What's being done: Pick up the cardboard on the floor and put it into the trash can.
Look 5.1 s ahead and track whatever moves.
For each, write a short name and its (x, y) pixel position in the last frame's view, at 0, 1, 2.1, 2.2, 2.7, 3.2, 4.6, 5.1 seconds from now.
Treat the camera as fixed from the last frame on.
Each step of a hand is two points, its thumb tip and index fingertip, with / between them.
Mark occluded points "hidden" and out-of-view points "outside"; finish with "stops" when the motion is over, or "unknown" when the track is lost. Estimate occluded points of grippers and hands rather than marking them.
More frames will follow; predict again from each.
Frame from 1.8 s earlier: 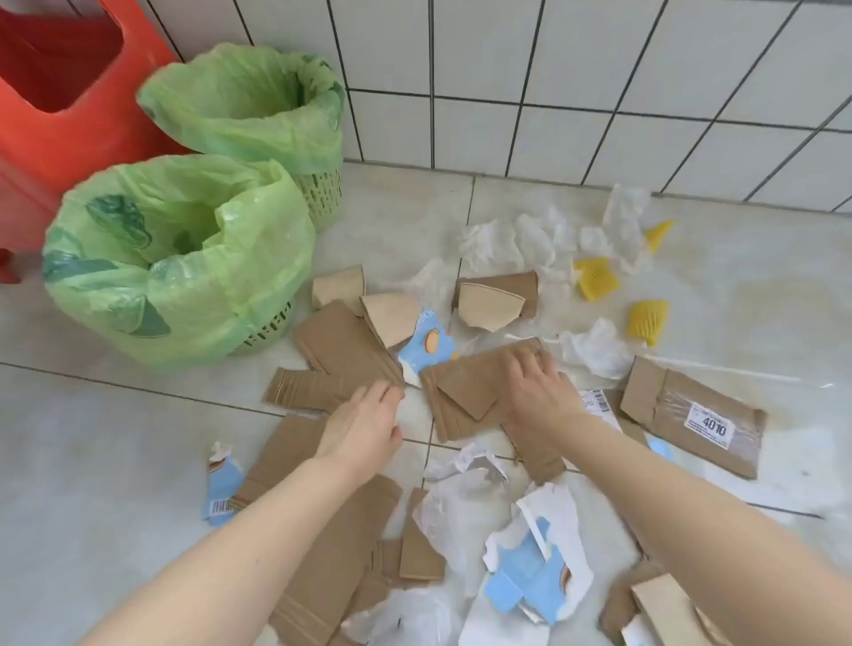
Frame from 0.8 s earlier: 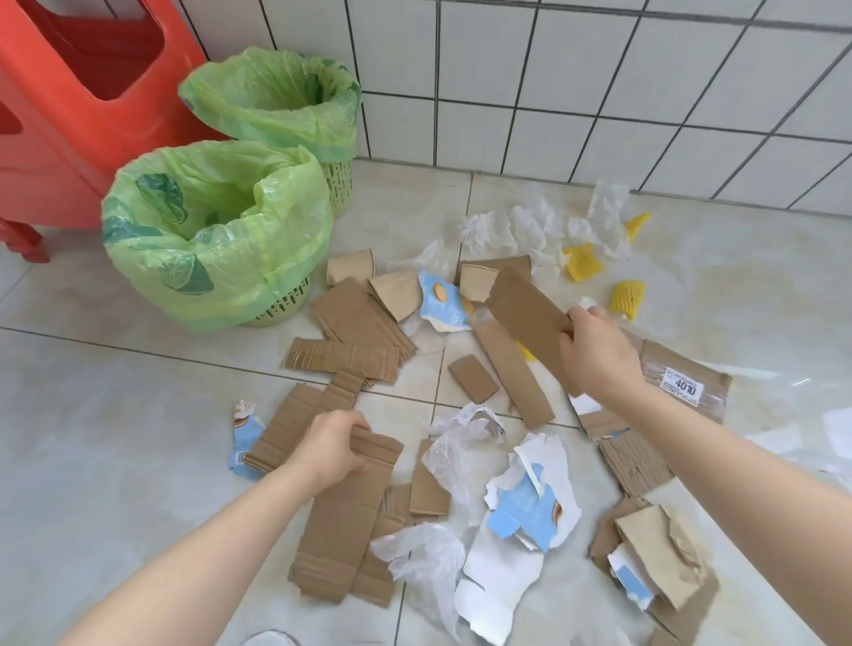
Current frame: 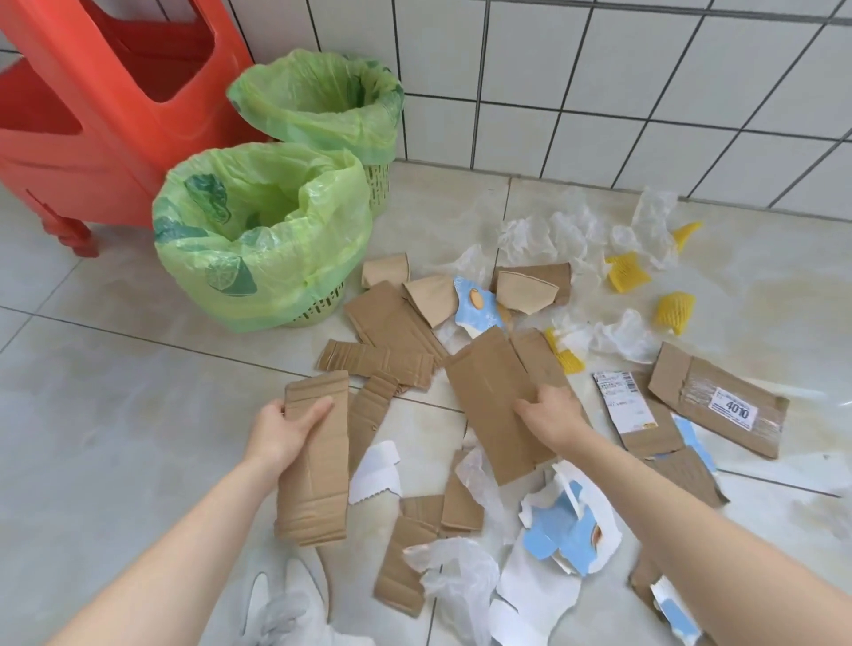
wide brown cardboard rectangle: (499, 404) (507, 381) (545, 392) (542, 386) (541, 342) (508, 241) (287, 182) (294, 221)
long creased cardboard panel: (314, 459) (297, 426) (341, 381) (338, 382) (333, 343) (311, 273) (240, 213) (263, 244)
brown cardboard flap: (365, 420) (347, 426) (372, 402) (371, 402) (385, 335) (364, 233) (197, 126) hidden
ragged corrugated cardboard strip: (375, 364) (375, 364) (412, 350) (408, 347) (396, 265) (351, 153) hidden hidden
left hand: (330, 399)/(311, 409) (333, 415)/(331, 389) (365, 384)/(363, 371) (360, 386)/(363, 373) (360, 334)/(360, 310) (329, 247)/(319, 228) (208, 181)/(195, 152) (230, 215)/(212, 215)
right hand: (518, 401)/(526, 410) (502, 380)/(514, 376) (542, 382)/(560, 381) (543, 376)/(559, 377) (547, 332)/(551, 330) (502, 222)/(502, 209) (270, 152)/(282, 134) (286, 168)/(289, 168)

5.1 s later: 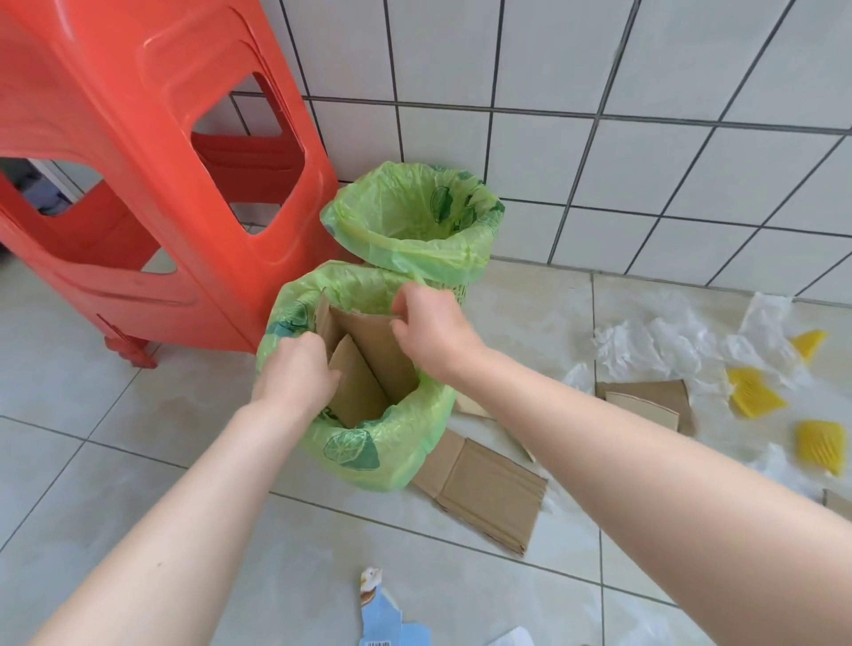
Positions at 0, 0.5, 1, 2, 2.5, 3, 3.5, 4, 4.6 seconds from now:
wide brown cardboard rectangle: (379, 346) (350, 345) stops
long creased cardboard panel: (354, 384) (323, 378) stops
folded brown cardboard piece: (482, 487) (482, 487) (482, 487) (480, 499) (479, 551) (358, 644) (367, 635) (421, 581) (510, 487)
crumpled printed label: hidden (634, 505) (624, 481) (645, 523) (662, 610) outside (533, 645) (563, 580) (676, 511)
blue carton scrap with barcode: (387, 618) (387, 618) (387, 618) (387, 618) (387, 618) (366, 570) (375, 564) (394, 525) (487, 437)
white card with serrated edge: outside outside outside outside outside outside outside (535, 581) (642, 513)
narrow taped cardboard strip: (694, 524) (694, 524) (694, 524) (694, 524) (694, 524) (694, 524) (694, 524) (694, 524) (641, 480)
flattened tan paper cup: (539, 429) (539, 429) (539, 429) (539, 429) (539, 429) (539, 429) (539, 429) (539, 429) (530, 413)
left hand: (330, 367)/(312, 370) (456, 359)/(456, 350) (503, 494)/(510, 480) (474, 490)/(489, 477) (499, 543)/(501, 530) (361, 639)/(356, 627) (377, 628)/(373, 594) (426, 580)/(411, 516) (523, 474)/(523, 466)
right hand: (401, 318)/(400, 314) (564, 390)/(546, 382) (632, 504)/(643, 507) (628, 525)/(648, 541) (636, 609)/(647, 611) outside outside/(497, 641) (552, 577)/(559, 581) (665, 516)/(661, 495)

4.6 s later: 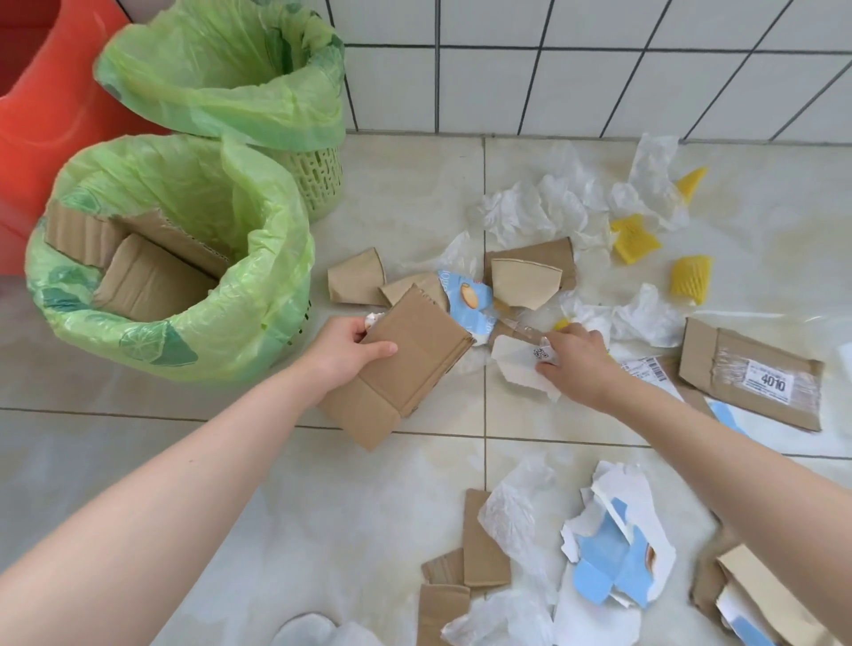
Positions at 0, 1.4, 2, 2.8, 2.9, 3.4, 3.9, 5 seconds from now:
folded brown cardboard piece: (397, 362) (391, 336) (127, 169) (3, 175) (82, 193) (98, 201) (108, 188) (147, 257)
crumpled printed label: (543, 353) (554, 347) (264, 125) (51, 106) (27, 132) (40, 260) (40, 260) hidden
blue carton scrap with barcode: (373, 320) (341, 296) outside outside (30, 255) hidden hidden hidden
white card with serrated edge: (522, 364) (519, 357) (304, 170) (151, 135) (161, 157) hidden hidden hidden
narrow taped cardboard strip: (519, 333) (524, 354) (308, 96) (135, 65) (136, 104) (127, 110) hidden hidden
flattened tan paper cup: (410, 286) hidden hidden outside (28, 148) (92, 159) hidden (175, 221)
left hand: (396, 344)/(397, 337) (377, 313)/(370, 306) (93, 134)/(53, 123) (27, 202)/outside (89, 218)/(39, 223) (67, 224)/(21, 208) (94, 206)/(68, 214) (103, 240)/(103, 201)
right hand: (542, 363)/(543, 346) (532, 360)/(529, 333) (325, 204)/(322, 190) (170, 156)/(187, 146) (144, 171)/(160, 144) (151, 173)/(142, 150) (172, 149)/(130, 117) (174, 219)/(165, 187)

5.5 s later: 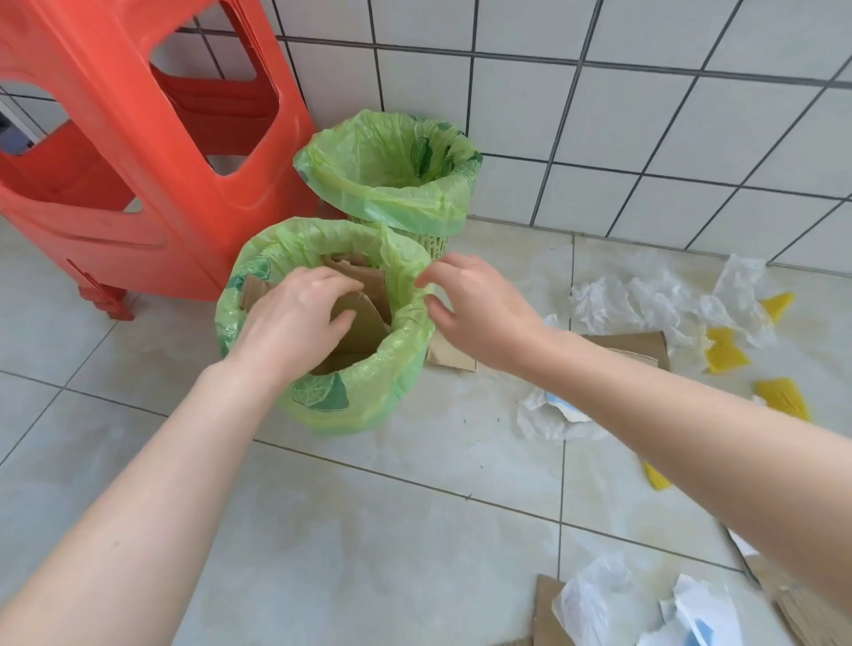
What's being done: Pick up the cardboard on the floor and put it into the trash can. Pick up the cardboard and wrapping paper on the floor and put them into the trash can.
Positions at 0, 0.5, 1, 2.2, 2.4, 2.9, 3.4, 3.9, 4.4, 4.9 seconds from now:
flattened tan paper cup: (450, 352) (450, 352) (464, 328) (510, 349) (562, 365) (635, 359) (622, 368) (629, 356) (600, 362) (555, 428)
flattened tan paper cup: (626, 368) (626, 368) (627, 371) (708, 425) (754, 468) outside (851, 517) outside outside (768, 538)
short brown cardboard rectangle: (632, 348) (632, 348) (632, 348) (632, 348) (632, 348) (632, 348) (653, 362) (663, 353) (643, 351) (594, 415)
cardboard with 4010 label: hidden outside outside outside outside outside outside outside outside (815, 574)
left hand: (349, 306)/(358, 279) (520, 374)/(535, 358) (479, 364)/(478, 336) (533, 345)/(515, 335) (579, 375)/(566, 361) (659, 354)/(632, 352) (643, 381)/(612, 349) (644, 369)/(628, 345) (627, 374)/(613, 345) (574, 447)/(563, 418)
right hand: (431, 290)/(419, 282) (626, 425)/(605, 414) (635, 388)/(650, 353) (702, 432)/(716, 433) (740, 481)/(779, 485) outside (841, 543)/(843, 476) (850, 549)/outside outside (747, 532)/(769, 517)

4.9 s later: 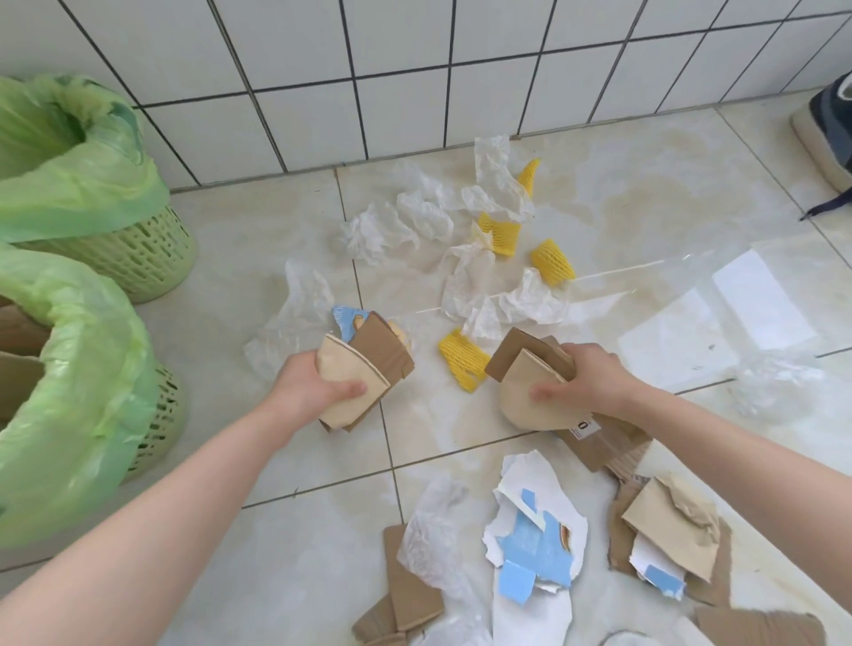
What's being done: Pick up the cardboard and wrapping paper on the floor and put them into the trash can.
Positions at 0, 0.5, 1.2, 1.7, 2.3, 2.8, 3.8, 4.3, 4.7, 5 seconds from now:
flattened tan paper cup: (349, 381) (375, 340) (337, 336) (158, 375) outside outside hidden hidden hidden hidden
flattened tan paper cup: (539, 393) (528, 391) (523, 387) (369, 342) outside outside (3, 402) outside stops
short brown cardboard rectangle: (379, 350) (399, 319) (371, 305) (239, 308) outside hidden hidden hidden hidden hidden
cardboard with 4010 label: (572, 406) (561, 397) (555, 389) (406, 332) (61, 210) outside outside outside stops
blue snack wrapper with biscuit picture: (349, 321) (352, 300) (314, 283) (104, 293) outside outside outside outside stops
small plain cardboard strip: (411, 579) (411, 579) (411, 579) (411, 579) (411, 579) (411, 579) (411, 579) (411, 579) (411, 579) (406, 550)
left hand: (366, 392)/(351, 368) (391, 342)/(365, 328) (356, 337)/(338, 322) (194, 367)/(161, 347) outside outside outside (125, 443)/(129, 430) (379, 622)/(363, 595) outside/(375, 603)
right hand: (528, 394)/(546, 370) (511, 392)/(527, 363) (528, 382)/(534, 369) (379, 334)/(378, 300) outside outside (14, 355)/(13, 380) (314, 437)/(305, 421) (429, 592)/(410, 566) (468, 633)/(408, 594)

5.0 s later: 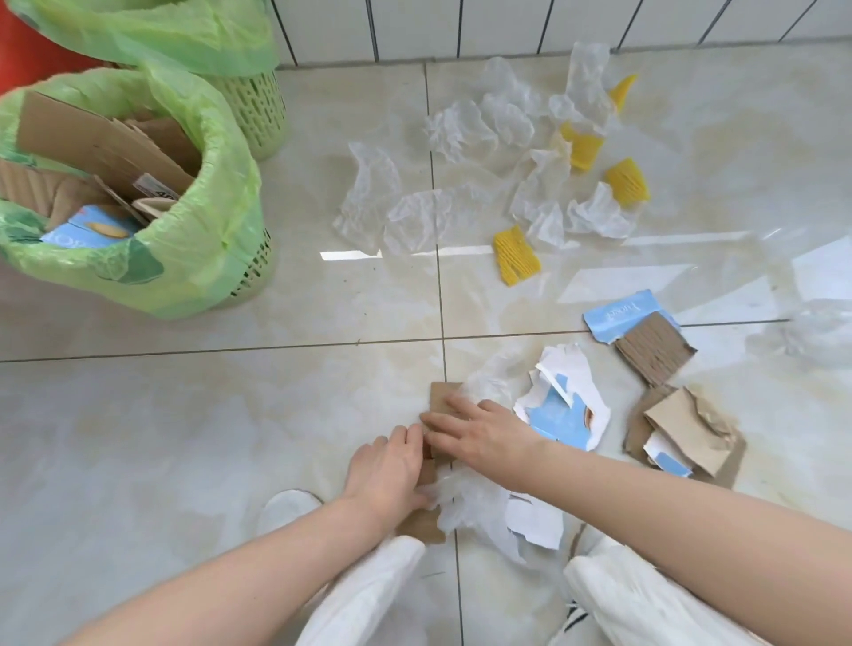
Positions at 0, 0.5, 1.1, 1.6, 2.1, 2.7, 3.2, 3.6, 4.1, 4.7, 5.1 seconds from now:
small creased cardboard piece: (423, 513) (424, 480) (404, 438) (410, 444) (389, 405) (491, 384) (547, 401) (553, 403) (555, 387) (559, 366) (446, 292)
small plain cardboard strip: (445, 406) (478, 439) (562, 349) (580, 435) (564, 434) (654, 419) (655, 343) (646, 342) (644, 343) (677, 324) (609, 294)
torn blue carton piece: (560, 413) (560, 413) (560, 413) (560, 413) (534, 431) (619, 412) (626, 336) (621, 340) (621, 340) (634, 306) (566, 267)
torn white paperboard piece: (570, 382) (570, 382) (570, 382) (570, 382) (570, 382) (570, 382) (558, 423) (560, 428) (558, 417) (577, 385) (481, 304)
corrugated cardboard square: (654, 348) (654, 348) (654, 348) (654, 348) (654, 348) (654, 348) (659, 368) (657, 370) (651, 369) (649, 339) (567, 308)
blue paper scrap with white lettering: (623, 316) (623, 316) (623, 316) (623, 316) (623, 316) (623, 316) (611, 319) (603, 321) (599, 319) (619, 277) (557, 232)
left hand: (432, 494)/(414, 437) (422, 485)/(410, 459) (410, 432)/(391, 432) (417, 438)/(398, 429) (396, 403)/(378, 398) (501, 384)/(496, 353) (538, 409)/(534, 407) (539, 413)/(536, 413) (540, 390)/(541, 394) (562, 372)/(557, 363) (454, 299)/(448, 287)
right hand: (488, 473)/(442, 437) (504, 424)/(489, 423) (562, 340)/(561, 330) (571, 434)/(582, 427) (557, 431)/(572, 435) (633, 402)/(631, 390) (646, 345)/(659, 332) (640, 344)/(658, 315) (637, 344)/(653, 317) (663, 308)/(667, 305) (598, 260)/(601, 237)

